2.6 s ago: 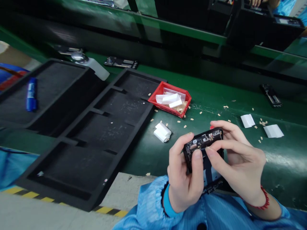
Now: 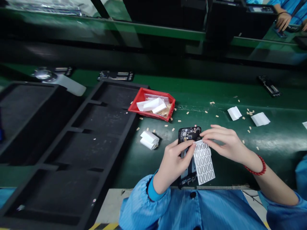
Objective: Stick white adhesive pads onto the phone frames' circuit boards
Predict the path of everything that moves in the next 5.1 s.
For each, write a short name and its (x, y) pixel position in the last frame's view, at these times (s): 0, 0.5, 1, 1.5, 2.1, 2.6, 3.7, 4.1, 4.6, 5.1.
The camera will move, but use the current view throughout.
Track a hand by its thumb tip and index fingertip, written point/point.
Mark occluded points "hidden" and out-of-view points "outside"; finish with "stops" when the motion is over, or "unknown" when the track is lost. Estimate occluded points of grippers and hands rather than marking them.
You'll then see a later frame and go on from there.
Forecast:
black phone frame with circuit board: (189, 157) (188, 155) (188, 156) (178, 163) (190, 174) (196, 162) (197, 158) (189, 152) (188, 152) (185, 146)
white sheet of adhesive pads: (204, 162) (202, 158) (201, 158) (201, 151) (197, 158) stops
left hand: (193, 145)/(197, 144) (192, 141)/(196, 142) (192, 141)/(196, 141) (179, 149)/(185, 133) (192, 157)/(179, 126) (184, 164)/(198, 144) (193, 157)/(195, 124) (183, 155)/(192, 129) (182, 166)/(191, 130) (184, 162)/(184, 126)
right hand: (205, 141)/(201, 144) (207, 140)/(205, 142) (206, 144)/(203, 146) (189, 137)/(187, 141) (188, 141)/(190, 148) (193, 154)/(199, 164) (194, 162)/(202, 174) (196, 162)/(195, 167) (187, 163)/(185, 173) (181, 158)/(183, 160)

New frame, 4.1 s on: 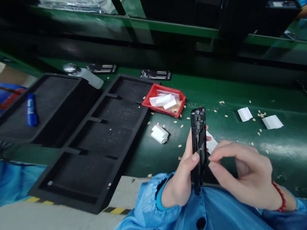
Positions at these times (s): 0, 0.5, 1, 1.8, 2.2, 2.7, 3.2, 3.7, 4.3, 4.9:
black phone frame with circuit board: (199, 148) (197, 148) (196, 142) (204, 152) (203, 139) (218, 103) (222, 80) (238, 75) stops
black phone frame with circuit board: (156, 75) (156, 75) (156, 75) (156, 75) (156, 75) (156, 75) (156, 75) (163, 50) (193, 129) (186, 131)
left hand: (196, 150)/(204, 126) (196, 160)/(203, 127) (197, 156)/(196, 123) (186, 128)/(218, 131) (172, 136)/(193, 139) (164, 117)/(167, 115) (148, 101)/(144, 93) (154, 103)/(158, 101) (181, 130)/(176, 123) (179, 135)/(184, 133)
right hand: (209, 158)/(210, 162) (201, 158)/(199, 166) (194, 153)/(196, 154) (212, 117)/(208, 114) (218, 114)/(213, 122) (234, 81)/(229, 88) (222, 67)/(225, 64) (182, 75)/(184, 68) (190, 122)/(191, 123) (185, 127)/(180, 127)

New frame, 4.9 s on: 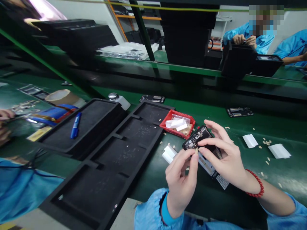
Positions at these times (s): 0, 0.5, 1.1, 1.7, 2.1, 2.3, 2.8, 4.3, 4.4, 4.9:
black phone frame with circuit board: (204, 151) (199, 150) (174, 177) (203, 178) (207, 177) (209, 176) (210, 176) (207, 176) (205, 171) (226, 113)
left hand: (194, 155)/(199, 153) (191, 154)/(195, 152) (161, 166)/(154, 159) (195, 163)/(191, 150) (198, 167)/(193, 155) (199, 167)/(192, 157) (201, 167)/(191, 155) (198, 157)/(192, 145) (194, 151)/(188, 142) (164, 144)/(163, 134)
right hand: (200, 148)/(196, 148) (200, 152)/(198, 157) (183, 122)/(180, 124) (206, 167)/(206, 168) (208, 166)/(207, 171) (208, 166)/(208, 172) (208, 165)/(210, 172) (207, 158)/(211, 152) (205, 165)/(212, 152) (229, 105)/(230, 103)

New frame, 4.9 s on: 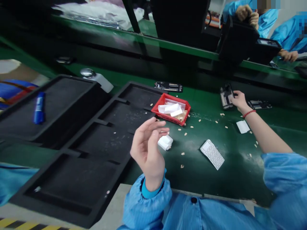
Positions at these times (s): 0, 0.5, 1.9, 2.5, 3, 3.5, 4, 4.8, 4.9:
black phone frame with circuit board: (226, 97) (244, 100) stops
black phone frame with circuit board: (168, 87) (167, 84) (196, 135) (190, 147) (173, 156) (174, 159) (194, 157) (200, 157) (200, 157)
left hand: (159, 129)/(156, 118) (176, 122)/(175, 118) (184, 139)/(190, 135) (178, 141)/(186, 138) (165, 147)/(160, 135) (166, 143)/(160, 133) (184, 149)/(180, 136) (185, 153)/(182, 138) (185, 153)/(181, 139)
right hand: (227, 91)/(227, 90) (175, 88)/(176, 84) (189, 135)/(181, 135) (194, 128)/(194, 135) (166, 101)/(170, 103) (177, 102)/(176, 104) (193, 145)/(193, 147) (197, 145)/(197, 151) (197, 145)/(197, 151)

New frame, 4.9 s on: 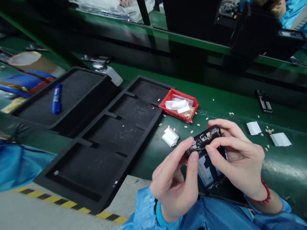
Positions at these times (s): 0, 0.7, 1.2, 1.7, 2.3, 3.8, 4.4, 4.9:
left hand: (192, 153)/(191, 139) (198, 153)/(191, 139) (198, 150)/(191, 137) (197, 152)/(190, 136) (194, 154)/(193, 137) (200, 149)/(197, 136) (202, 149)/(198, 133) (200, 147)/(197, 132)
right hand: (206, 146)/(207, 153) (208, 148)/(208, 155) (211, 151)/(207, 153) (208, 152)/(205, 153) (209, 149)/(210, 154) (214, 151)/(211, 152) (220, 151)/(213, 148) (216, 146)/(218, 143)

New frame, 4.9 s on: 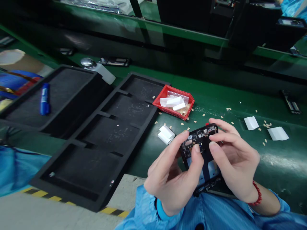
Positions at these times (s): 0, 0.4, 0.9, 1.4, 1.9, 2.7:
black phone frame with circuit board: (203, 159) (205, 159) (204, 149) (177, 158) (201, 154) (202, 159)
white sheet of adhesive pads: hidden hidden hidden (217, 153) (214, 163) (216, 171)
right hand: (209, 144)/(209, 141) (206, 142)/(211, 137) (208, 133)/(212, 132) (212, 144)/(209, 141) (217, 146)/(215, 146) (219, 149)/(213, 151)

